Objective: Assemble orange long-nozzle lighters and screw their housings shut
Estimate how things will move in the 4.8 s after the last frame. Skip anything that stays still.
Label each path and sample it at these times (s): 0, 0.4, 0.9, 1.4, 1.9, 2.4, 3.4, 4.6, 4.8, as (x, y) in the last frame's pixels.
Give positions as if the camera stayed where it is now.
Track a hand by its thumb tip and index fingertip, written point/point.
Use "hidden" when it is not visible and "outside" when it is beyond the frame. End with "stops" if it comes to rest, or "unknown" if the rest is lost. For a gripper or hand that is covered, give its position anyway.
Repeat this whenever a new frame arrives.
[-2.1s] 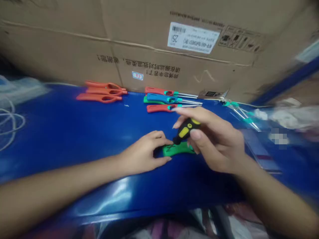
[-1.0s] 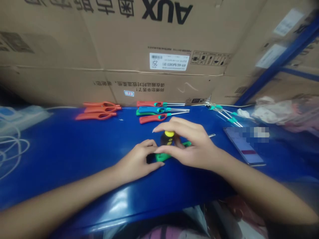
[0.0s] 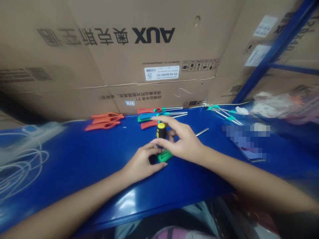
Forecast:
black and yellow screwdriver: (161, 134) (160, 141) (170, 128) (204, 113) (203, 117) (202, 116) (204, 118) stops
green long-nozzle lighter: (168, 155) (174, 151) (178, 150) (172, 154) (160, 118) (158, 109) (158, 114) stops
orange lighter housing half: (103, 125) (103, 125) (103, 125) (103, 125) (103, 125) (103, 125) (103, 125) (107, 136) (120, 143)
orange lighter housing half: (103, 127) (103, 127) (103, 127) (103, 127) (103, 127) (103, 127) (103, 127) (107, 137) (119, 145)
left hand: (166, 164)/(164, 157) (166, 163)/(164, 156) (163, 163)/(166, 152) (156, 161)/(160, 153) (148, 125)/(149, 121) (145, 112)/(147, 109) (148, 115)/(150, 114) (113, 139)/(108, 141) (125, 146)/(124, 149)
right hand: (154, 143)/(152, 124) (165, 137)/(151, 137) (173, 121)/(166, 114) (201, 114)/(198, 113) (200, 124)/(201, 120) (199, 125)/(200, 121) (190, 126)/(186, 125) (178, 137)/(179, 140) (173, 142)/(168, 143)

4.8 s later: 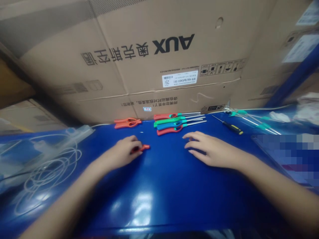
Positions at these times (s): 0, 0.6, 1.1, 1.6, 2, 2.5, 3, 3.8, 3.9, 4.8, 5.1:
orange lighter housing half: (138, 148) (172, 160) (172, 150) (172, 151) (171, 150) (168, 151) (167, 150) (166, 146) stops
orange lighter housing half: (138, 150) (172, 163) (172, 154) (177, 168) (175, 164) (171, 164) (172, 168) (173, 163) stops
left hand: (143, 151)/(141, 153) (168, 168)/(177, 156) (164, 159)/(169, 147) (163, 158)/(166, 148) (166, 164)/(172, 156) (160, 165)/(171, 158) (171, 180)/(175, 160) (167, 171)/(174, 158) (166, 170)/(174, 159) (166, 168)/(173, 161) (166, 167)/(172, 161)
right hand: (192, 151)/(186, 151) (188, 166)/(190, 165) (188, 155)/(188, 155) (191, 160)/(202, 162) (188, 159)/(190, 156) (185, 160)/(186, 157) (185, 158)/(186, 157) (242, 120)/(243, 116) unknown

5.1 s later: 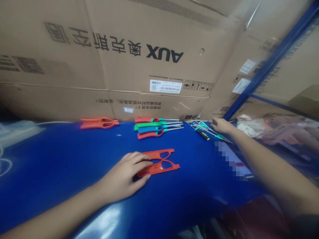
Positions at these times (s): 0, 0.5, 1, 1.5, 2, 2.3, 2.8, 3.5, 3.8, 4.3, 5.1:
orange lighter housing half: (157, 169) (157, 168) (152, 166) stops
metal nozzle with wires and teal collar: (212, 121) (212, 112) (172, 145) (169, 156) (167, 155) (168, 157) (170, 162) (169, 164) (168, 164) (168, 166) (170, 165)
left hand: (148, 174)/(154, 167) (147, 174)/(154, 168) (147, 166)/(147, 149) (149, 165)/(153, 159) (146, 159)/(150, 153) (147, 160)/(151, 156) (149, 163)/(153, 160) (148, 164)/(153, 161) (147, 163)/(153, 161) (149, 163)/(154, 161) (150, 164)/(155, 161)
right hand: (208, 126)/(208, 122) (209, 115)/(211, 115) (169, 142)/(184, 151) (168, 159)/(171, 158) (170, 158)/(169, 158) (171, 158)/(169, 161) (174, 164)/(172, 166) (173, 166)/(172, 168) (170, 166)/(170, 167) stops

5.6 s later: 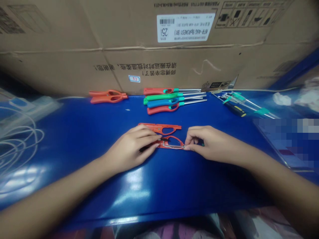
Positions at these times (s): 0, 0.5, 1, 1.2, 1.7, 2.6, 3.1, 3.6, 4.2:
left hand: (157, 146)/(165, 140) (158, 150)/(162, 143) (159, 150)/(164, 145) (160, 149)/(163, 145) (158, 150)/(166, 143) (158, 153)/(167, 149) stops
right hand: (186, 145)/(188, 148) (185, 146)/(189, 149) (183, 144)/(190, 148) (184, 143)/(187, 146) (183, 148)/(181, 148) (177, 152)/(180, 152) (177, 148)/(177, 150) (180, 150)/(177, 152) (181, 151)/(179, 153)

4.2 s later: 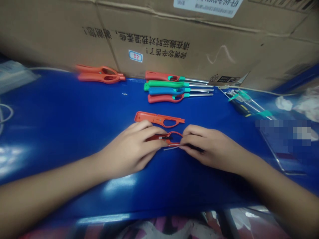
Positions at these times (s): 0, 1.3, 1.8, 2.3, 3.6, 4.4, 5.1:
metal nozzle with wires and teal collar: (184, 145) (185, 147) (184, 147) (185, 146) (182, 145) (204, 145) (204, 145)
right hand: (184, 147)/(181, 149) (182, 151)/(173, 148) (182, 150)/(173, 147) (185, 149)/(178, 148) (182, 143)/(178, 141) (203, 117)/(200, 121) (231, 101)/(232, 96)

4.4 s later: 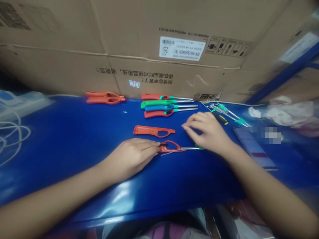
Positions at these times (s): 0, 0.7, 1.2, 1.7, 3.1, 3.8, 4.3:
orange lighter housing half: (162, 147) (162, 148) (162, 148) (162, 149) (159, 148) (157, 151) (157, 150)
small teal plastic trigger: hidden hidden (220, 111) (192, 117) (178, 131) (167, 148) (165, 149)
right hand: (187, 127)/(186, 130) (212, 113)/(213, 109) (214, 109)/(216, 106) (187, 120)/(191, 122) (180, 134)/(183, 135) (173, 151)/(173, 153) (172, 152)/(173, 155)

